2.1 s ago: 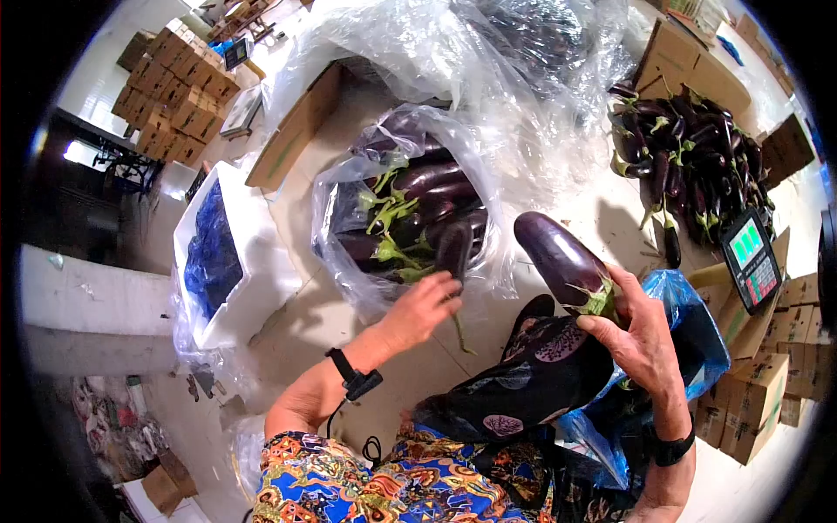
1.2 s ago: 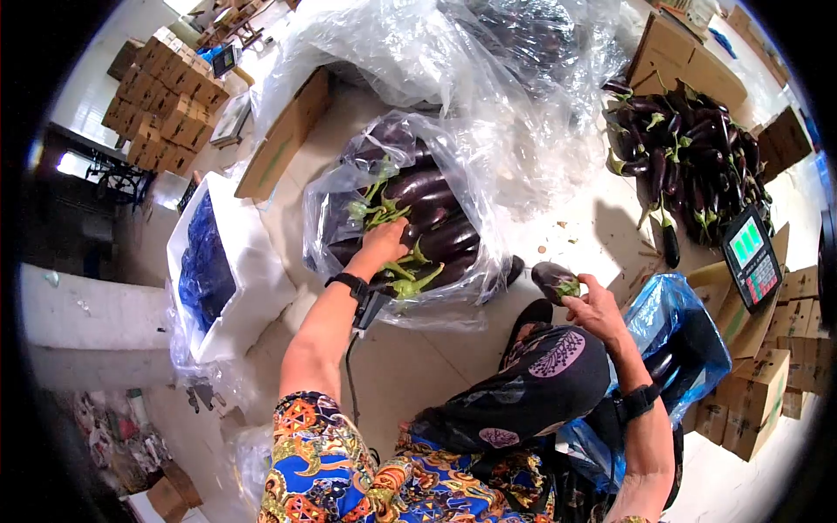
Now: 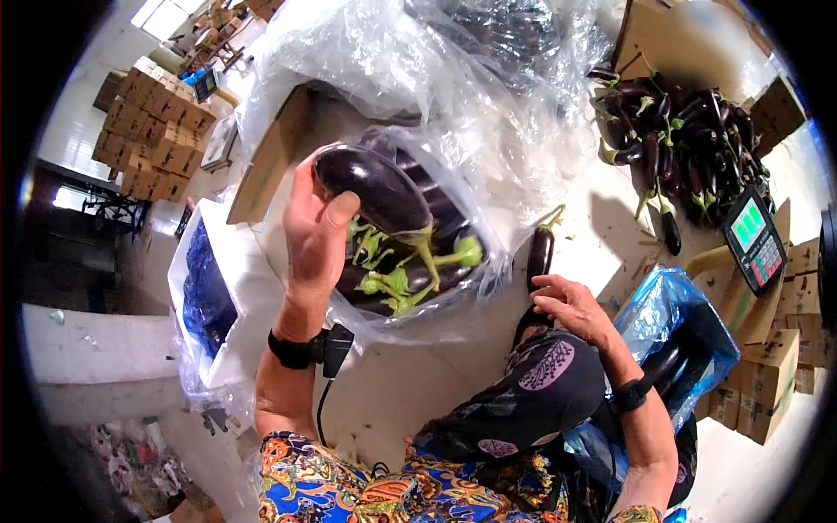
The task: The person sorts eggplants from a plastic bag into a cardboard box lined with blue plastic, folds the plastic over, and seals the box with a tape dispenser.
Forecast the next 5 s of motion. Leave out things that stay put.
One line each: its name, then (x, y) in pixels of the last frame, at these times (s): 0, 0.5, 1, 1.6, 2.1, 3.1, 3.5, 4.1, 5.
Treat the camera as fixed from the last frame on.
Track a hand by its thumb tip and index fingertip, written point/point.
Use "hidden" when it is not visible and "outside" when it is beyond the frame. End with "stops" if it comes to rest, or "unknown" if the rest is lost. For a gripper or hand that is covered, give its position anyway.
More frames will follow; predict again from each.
plump dark eggplant: (375, 191) (503, 251) (625, 196) stops
thick dark purple eggplant: hidden hidden hidden (363, 283) (382, 235) (534, 222) stops
glossy eggplant with green stem: hidden hidden hidden hidden hidden (432, 282) (440, 280) (444, 261) (522, 271)
left hand: (352, 192)/(339, 149) (514, 226)/(522, 227) (430, 222)/(436, 214) (334, 291)/(346, 260) (385, 247)/(385, 218) (413, 337)/(417, 332) (423, 300)/(400, 254) (433, 240)/(430, 208) (374, 216)/(399, 224)
right hand: (539, 300)/(535, 282) (579, 301)/(573, 285) (593, 322)/(589, 305) (592, 318)/(587, 304) (595, 317)/(589, 304) (590, 317)/(587, 304) (589, 317)/(587, 305) (590, 319)/(587, 306) (598, 317)/(592, 304)

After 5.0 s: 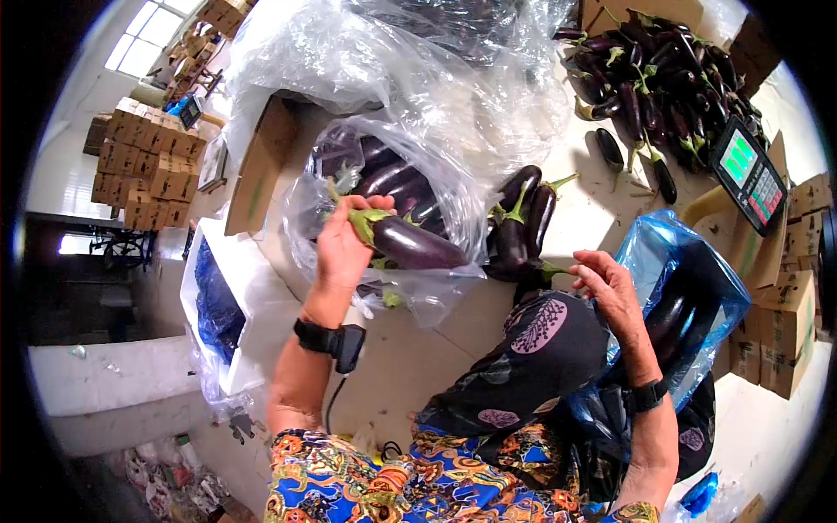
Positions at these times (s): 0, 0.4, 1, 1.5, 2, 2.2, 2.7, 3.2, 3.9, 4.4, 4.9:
purple eggplant with leafy cap: (413, 243) (468, 271) (495, 296) stops
long blackish eggplant: hidden hidden (390, 231) (555, 191) (720, 330) (678, 311) (673, 301) (670, 301) hidden hidden hidden
long tapered purple eggplant: hidden hidden hidden hidden hidden hidden hidden hidden hidden (356, 276) (381, 270)
clear plastic bag of eggplants: (387, 212) (387, 212) (387, 212) (387, 212) (387, 212) (387, 212) (387, 212) (387, 212) (388, 218) (372, 223) (374, 222)
left hand: (339, 200)/(362, 202) (476, 271)/(479, 272) (392, 248)/(395, 256) (469, 292)/(485, 304) (574, 258)/(580, 257) (552, 262)/(552, 256) (542, 297)/(543, 285) (535, 313)/(542, 308) (404, 295)/(397, 274) (359, 329)/(359, 316) (368, 250)/(379, 259)
right hand: (582, 268)/(575, 256) (578, 270)/(571, 258) (579, 271)/(573, 259) (601, 257)/(579, 205) (717, 330)/(709, 311) (672, 303)/(675, 292) (642, 322)/(684, 290) (637, 325)/(677, 285) (645, 334)/(664, 294) (642, 343)/(656, 308) (644, 354)/(653, 327)

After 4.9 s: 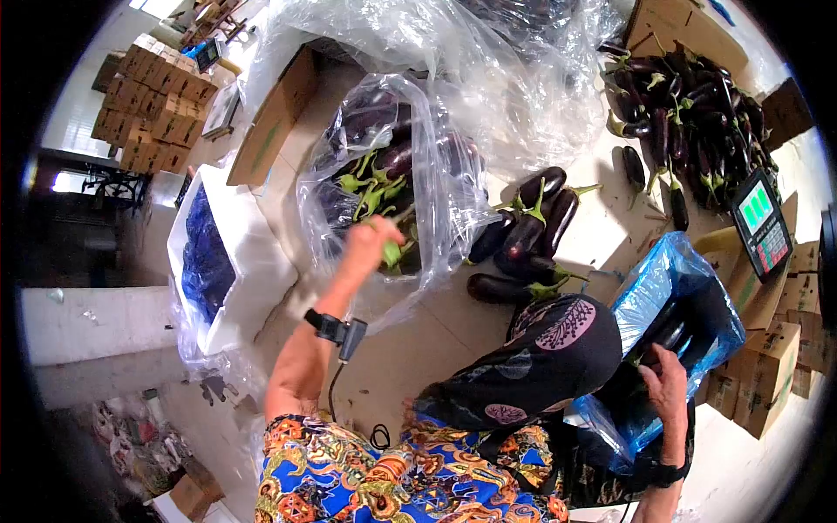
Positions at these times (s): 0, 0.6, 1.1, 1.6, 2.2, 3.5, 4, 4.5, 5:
long tapered purple eggplant: (395, 245) (588, 256) (634, 233) (517, 175) (502, 169) stops
dark eggplant with green cap: hidden hidden hidden hidden hidden (375, 233) (488, 256) (508, 273) (508, 273)
left hand: (389, 222)/(397, 234) (533, 78)/(566, 120) (619, 175)/(624, 191) (503, 169)/(503, 171) (527, 243)/(521, 236) (379, 224)/(369, 210) (427, 216)/(421, 198) (385, 211)/(386, 189) (396, 231)/(398, 229)
right hand: (644, 371)/(656, 347) (660, 364)/(685, 298) (715, 313)/(711, 289) (662, 339)/(658, 332) (653, 339)/(648, 336) (652, 364)/(648, 358) (647, 364)/(644, 357) (646, 366)/(643, 360) (646, 373)/(645, 365)

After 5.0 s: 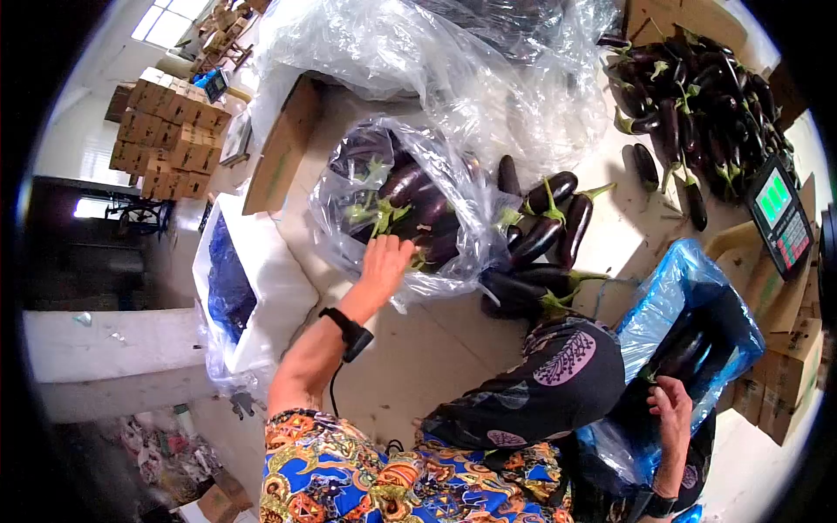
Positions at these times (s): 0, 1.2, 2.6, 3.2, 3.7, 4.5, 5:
purple eggplant with broad green cap: (439, 248) (475, 298) stops
reddish blemished eggplant: hidden (420, 215) (401, 271) (401, 271) (401, 271) (447, 278) (558, 238)
short maroon eggplant: hidden hidden hidden (359, 210) (353, 224) (360, 240) (360, 240)
left hand: (401, 255)/(402, 252) (445, 226)/(443, 225) (376, 227)/(387, 213) (356, 219)/(346, 195) (363, 234)/(347, 216) (423, 260)/(461, 246) (577, 214)/(584, 221)
right hand: (658, 389)/(657, 380) (662, 396)/(662, 388) (656, 400)/(658, 390) (654, 405)/(655, 397) (650, 405)/(652, 396) (657, 409)/(658, 399) (659, 411)/(660, 401)

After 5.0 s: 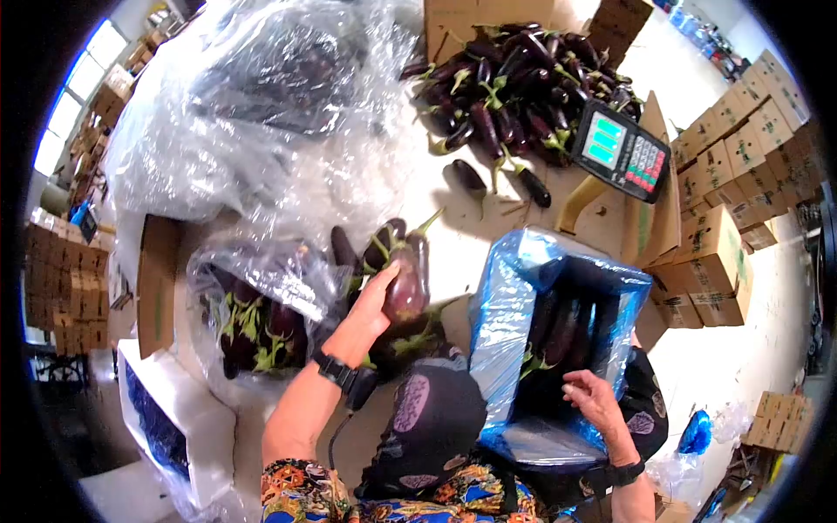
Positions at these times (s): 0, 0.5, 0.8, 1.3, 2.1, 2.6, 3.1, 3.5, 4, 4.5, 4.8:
reddish blemished eggplant: (405, 282) (506, 192) stops
short maroon eggplant: (237, 354) (234, 353) (232, 352) (242, 354) (544, 419) (550, 413) (554, 416) (554, 414) (551, 403) (542, 398) (535, 403)
left hand: (396, 262)/(407, 263) (404, 266)/(412, 258) (241, 364)/(234, 355) (242, 356)/(239, 353) (540, 448)/(536, 394) (539, 433)/(546, 397) (543, 435)/(549, 402) (543, 432)/(553, 399) (542, 420)/(555, 383) (529, 418)/(549, 386) (556, 305)/(561, 263)
right hand: (567, 389)/(566, 379) (563, 386)/(561, 376) (556, 384)/(555, 375) (566, 393)/(565, 383) (606, 394)/(606, 386) (608, 400)/(609, 391) (604, 399)/(607, 387) (605, 396)/(607, 388) (603, 395)/(607, 385) (601, 396)/(606, 385) (601, 403)/(604, 390)

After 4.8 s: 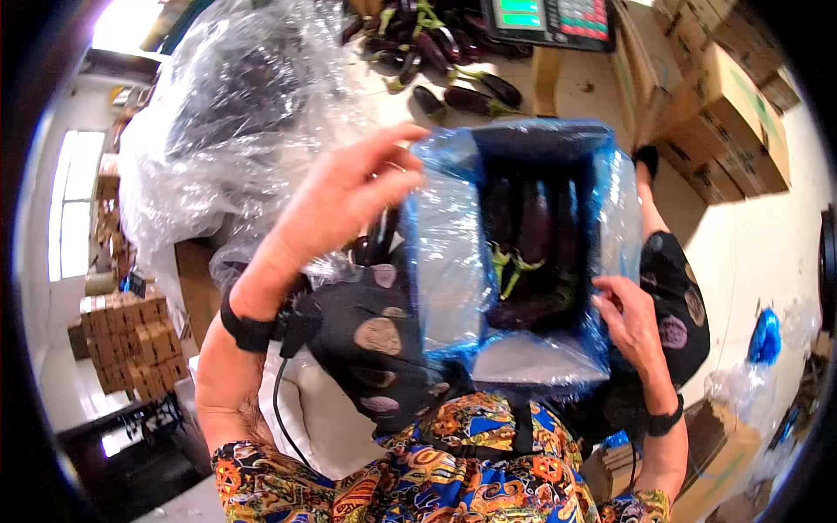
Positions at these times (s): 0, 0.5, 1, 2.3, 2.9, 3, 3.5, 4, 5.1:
large long-stemmed eggplant: (412, 257) (412, 257) (428, 254) (535, 283) (569, 282) (560, 281) (557, 283) (575, 283) (577, 282)
cardboard box lined with blue plastic: (523, 258) (523, 258) (523, 258) (523, 258) (523, 258) (523, 258) (523, 258) (523, 258) (536, 243)
left hand: (414, 182)/(422, 137) (400, 243)/(389, 226) (416, 267)/(416, 245) (559, 260)/(520, 221) (557, 256)/(541, 219) (547, 246)/(533, 214) (573, 258)/(554, 220) (577, 267)/(554, 226) (458, 190)/(460, 178)
right hand: (600, 302)/(601, 284) (582, 296)/(581, 278) (548, 279)/(545, 261) (625, 301)/(625, 287) (629, 290)/(640, 267) (630, 289)/(641, 265) (627, 292)/(641, 265) (615, 299)/(626, 278) (634, 225)/(628, 219)

